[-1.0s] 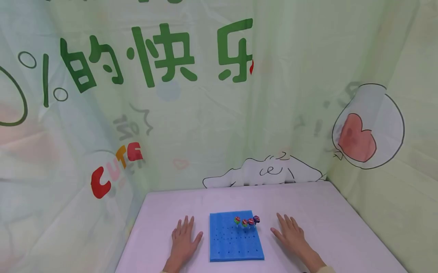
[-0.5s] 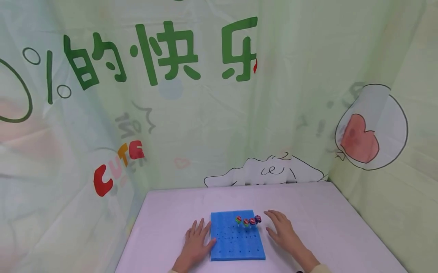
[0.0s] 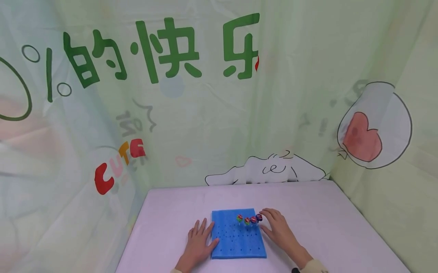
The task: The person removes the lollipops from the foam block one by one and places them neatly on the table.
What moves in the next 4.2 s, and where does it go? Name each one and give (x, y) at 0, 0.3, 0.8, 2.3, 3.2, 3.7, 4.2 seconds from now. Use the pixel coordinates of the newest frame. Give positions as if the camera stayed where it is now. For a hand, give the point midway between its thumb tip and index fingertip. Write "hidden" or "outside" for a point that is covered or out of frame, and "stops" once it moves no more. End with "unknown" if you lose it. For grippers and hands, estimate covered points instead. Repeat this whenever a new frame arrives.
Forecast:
purple lollipop: (259, 217) (259, 217) (259, 217) (258, 215) (265, 210) (270, 221) (270, 224)
right hand: (270, 219) (269, 218) (269, 218) (268, 214) (274, 211) (280, 221) (281, 225)

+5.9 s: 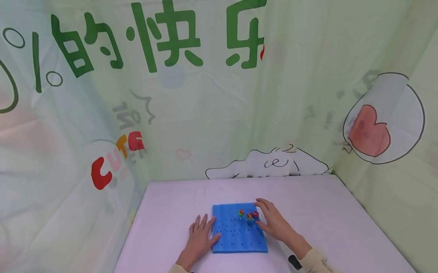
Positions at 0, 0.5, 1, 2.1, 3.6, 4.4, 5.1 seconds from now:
purple lollipop: (255, 215) (255, 214) (254, 213) (259, 209) (281, 218) stops
right hand: (264, 213) (264, 215) (264, 213) (268, 209) (291, 218) (290, 218) (272, 203)

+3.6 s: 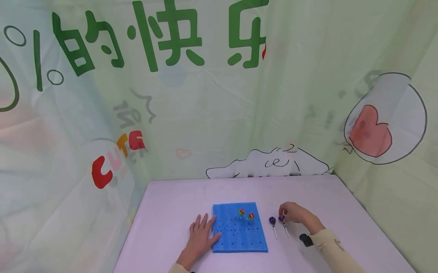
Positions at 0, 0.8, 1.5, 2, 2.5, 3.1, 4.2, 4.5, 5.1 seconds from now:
right hand: (291, 218) (291, 218) (273, 203) (263, 219) (262, 218) (261, 218) (261, 215) (261, 217) (268, 219)

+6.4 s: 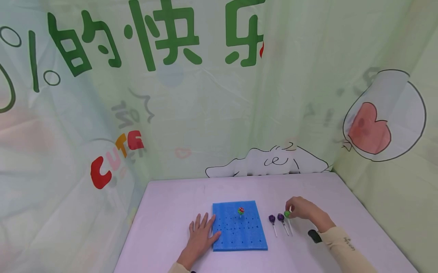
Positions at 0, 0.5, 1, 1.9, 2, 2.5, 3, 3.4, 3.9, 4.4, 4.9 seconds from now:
green lollipop: (241, 211) (241, 211) (241, 211) (241, 211) (241, 211) (241, 211) (241, 210) (240, 211) (242, 206) (246, 206) (258, 212)
right hand: (298, 215) (300, 217) (300, 217) (278, 190) (275, 191) (258, 207) (250, 211) (249, 211) (251, 207) (256, 207) (268, 213)

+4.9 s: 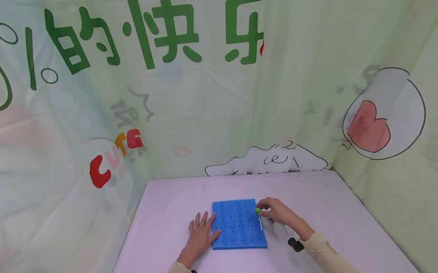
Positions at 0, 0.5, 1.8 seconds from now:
green lollipop: (258, 210) (269, 211) (295, 215)
right hand: (267, 212) (279, 212) (305, 214)

